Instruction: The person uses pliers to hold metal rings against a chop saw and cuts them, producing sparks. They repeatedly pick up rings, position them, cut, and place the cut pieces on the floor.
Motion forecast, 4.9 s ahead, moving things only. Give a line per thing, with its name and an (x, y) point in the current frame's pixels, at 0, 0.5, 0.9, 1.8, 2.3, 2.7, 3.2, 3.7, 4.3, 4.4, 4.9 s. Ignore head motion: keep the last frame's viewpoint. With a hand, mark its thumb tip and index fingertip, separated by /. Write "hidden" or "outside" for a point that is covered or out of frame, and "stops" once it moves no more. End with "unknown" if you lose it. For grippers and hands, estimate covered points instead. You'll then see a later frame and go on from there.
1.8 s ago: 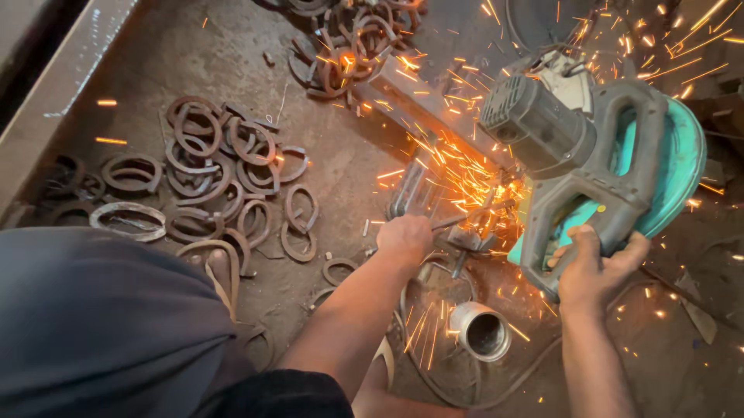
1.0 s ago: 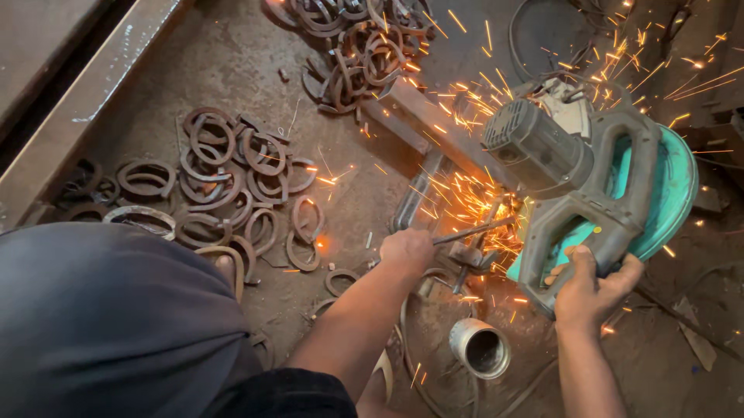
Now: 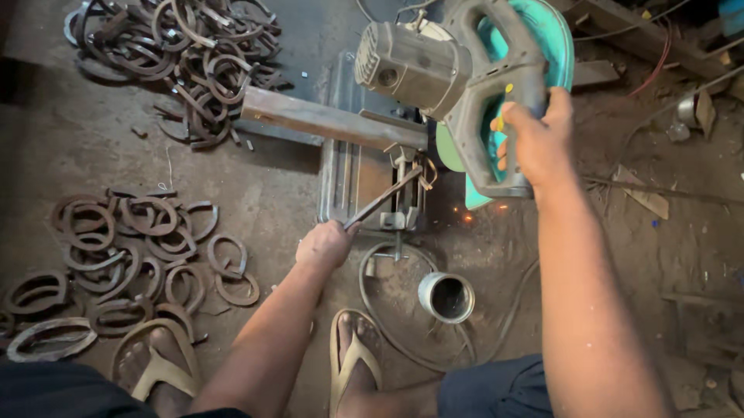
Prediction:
long metal pliers: (377, 203) (381, 200) (378, 198) (378, 194) (352, 202) (352, 209) (352, 218) (367, 222) (363, 219) (364, 216) (371, 215)
grey and teal chop saw: (477, 93) (466, 104) (457, 106) (452, 104) (434, 94) (429, 112) (423, 132) (437, 141) (437, 133) stops
rusty metal ring: (427, 173) (427, 172) (421, 169) (420, 162) (410, 170) (403, 176) (394, 183) (408, 190) (404, 185) (406, 185) (410, 186)
left hand: (359, 226)/(339, 239) (364, 221)/(345, 235) (366, 220)/(347, 235) (362, 218)/(347, 227) (339, 214)/(337, 217) (326, 217)/(323, 221) (336, 239)/(327, 246) (347, 242)/(337, 247) (346, 240)/(336, 247) (350, 238)/(336, 247) (353, 237)/(338, 247)
right hand: (507, 108)/(526, 97) (489, 137)/(508, 126) (482, 144)/(502, 134) (469, 156)/(493, 142) (462, 144)/(489, 127) unknown

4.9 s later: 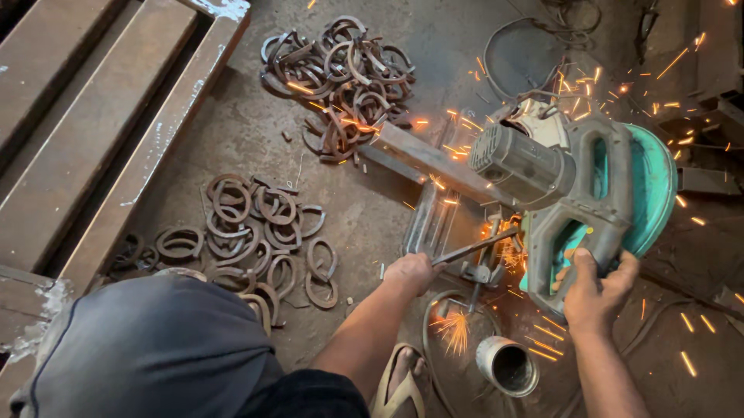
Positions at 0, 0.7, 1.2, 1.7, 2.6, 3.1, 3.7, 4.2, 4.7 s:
long metal pliers: (467, 250) (416, 267) (410, 277) (454, 272) (473, 250) stops
grey and teal chop saw: (573, 195) (601, 187) (595, 196) (598, 193) (581, 188) (574, 191) stops
rusty metal ring: (516, 235) (494, 251) (488, 256) (515, 264) (524, 238) (522, 235) stops
left hand: (445, 266)/(424, 269) (389, 298)/(363, 294) (381, 310)/(359, 303) (428, 281)/(404, 283) (448, 261)/(425, 272) stops
right hand: (580, 252)/(605, 247) (657, 207)/(670, 201) (646, 225)/(676, 221) (642, 229)/(669, 225) (597, 241)/(628, 232) (582, 246)/(615, 237) (580, 248)/(612, 238) stops

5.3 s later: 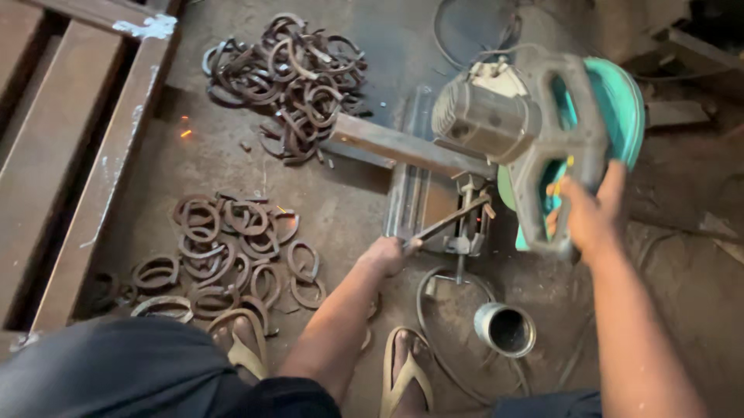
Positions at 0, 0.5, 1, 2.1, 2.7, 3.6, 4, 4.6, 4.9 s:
long metal pliers: (442, 225) (379, 218) (327, 210) outside (4, 354) outside outside outside (135, 345)
grey and teal chop saw: (544, 137) (566, 142) (572, 148) (621, 143) stops
rusty metal ring: (486, 203) (423, 163) (333, 134) hidden hidden hidden hidden hidden hidden
rusty metal ring: hidden hidden hidden hidden hidden hidden hidden (321, 220) (489, 203)
left hand: (422, 248)/(403, 257) (363, 260)/(355, 257) (339, 239)/(343, 224) outside outside outside outside outside (140, 383)/(182, 299)
right hand: (564, 184)/(590, 168) (598, 154)/(617, 140) (595, 153)/(610, 148) unknown

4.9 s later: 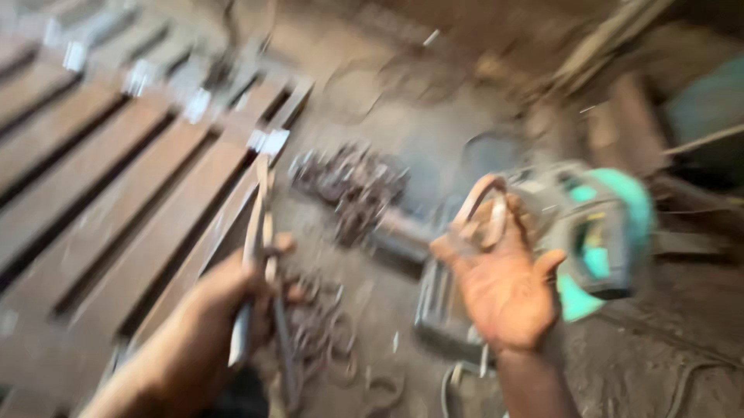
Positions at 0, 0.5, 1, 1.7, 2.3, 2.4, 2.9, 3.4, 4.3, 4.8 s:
long metal pliers: (260, 261) (388, 223) (405, 273) (423, 287) (442, 297) (443, 295) (458, 290) (452, 296) (451, 317) (478, 285)
rusty metal ring: (482, 211) (562, 245) (594, 259) (590, 274) (591, 288) (593, 283) (587, 286) (580, 273) (537, 305) (545, 280)
left hand: (264, 276)/(285, 247) (342, 319)/(378, 270) (347, 304)/(354, 290) (354, 336)/(370, 328) (377, 339)/(367, 333) (381, 343)/(366, 334) (406, 322)/(393, 311) (411, 348)/(390, 351) (415, 336)/(386, 347) (458, 299)/(427, 306)
right hand: (478, 240)/(476, 227) (574, 245)/(563, 231) (611, 265)/(600, 243) (612, 274)/(591, 249) (622, 280)/(594, 264) (618, 279)/(593, 263) (619, 282)/(597, 266) (613, 292)/(595, 274) (544, 317)/(525, 312) (703, 318)/(704, 310)

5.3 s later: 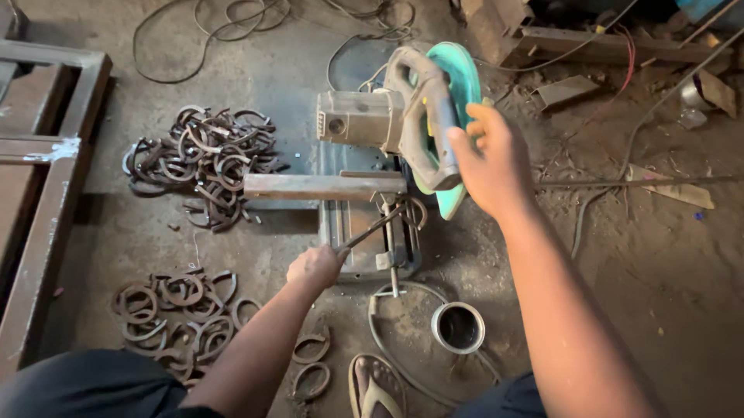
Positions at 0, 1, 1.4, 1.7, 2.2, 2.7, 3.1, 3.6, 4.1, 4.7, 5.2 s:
long metal pliers: (364, 235) (368, 222) (368, 224) (372, 221) (375, 219) (377, 218) (376, 220) (376, 215) (377, 216) (372, 222) (373, 215)
grey and teal chop saw: (409, 118) (383, 124) (378, 125) (380, 124) (384, 121) (378, 121) (379, 125) (379, 124) (379, 124) (377, 127) (378, 119)
rusty metal ring: (413, 211) (401, 192) (398, 194) (402, 188) hidden hidden hidden hidden hidden (391, 191) (402, 183)
left hand: (348, 249)/(330, 262) (356, 242)/(349, 254) (361, 242)/(351, 257) (362, 242)/(352, 254) (358, 247)/(355, 255) (354, 247)/(359, 253) (355, 247)/(361, 252) (353, 247)/(359, 250) (355, 246)/(360, 250) (352, 246)/(358, 249) (358, 247)/(356, 251)
right hand: (455, 139)/(475, 111) (425, 178)/(437, 143) (419, 173)/(428, 145) (420, 180)/(432, 144) (420, 178)/(433, 142) (421, 181)/(431, 144) (423, 181)/(435, 148) (425, 182)/(438, 146) stops

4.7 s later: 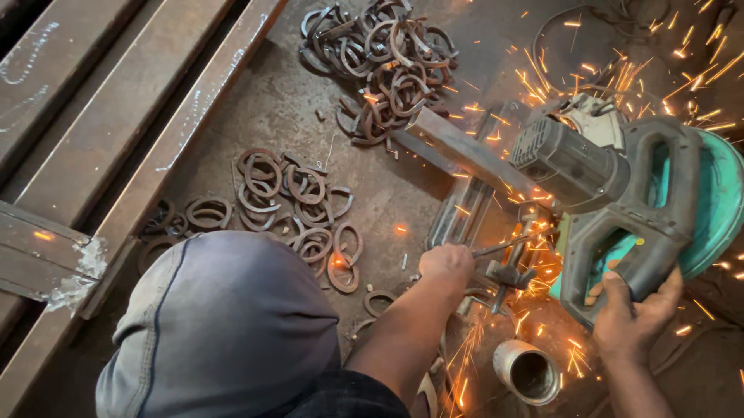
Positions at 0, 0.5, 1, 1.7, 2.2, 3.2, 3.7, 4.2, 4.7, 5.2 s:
long metal pliers: (494, 248) (499, 242) (467, 255) (387, 216) (364, 149) (88, 364) (31, 381) (66, 382) (78, 375) (74, 372)
grey and teal chop saw: (625, 200) (636, 195) (699, 202) (685, 229) (676, 234) (703, 244) (705, 247) (711, 250) (733, 260) (727, 256)
rusty metal ring: (537, 236) (554, 236) (540, 254) hidden hidden hidden hidden hidden hidden hidden
left hand: (461, 257)/(460, 260) (465, 262)/(456, 261) (436, 282)/(415, 272) (395, 230)/(394, 228) (386, 217)/(401, 207) (26, 367)/(158, 272) outside/(128, 275) outside/(124, 280) outside/(96, 298) outside/(89, 300)
right hand: (609, 274)/(654, 251) (618, 273)/(662, 250) (707, 245)/(737, 227) (691, 260)/(715, 245) (688, 258)/(716, 251) (721, 275)/outside outside (740, 280)/outside (720, 283)/outside (712, 281)/outside

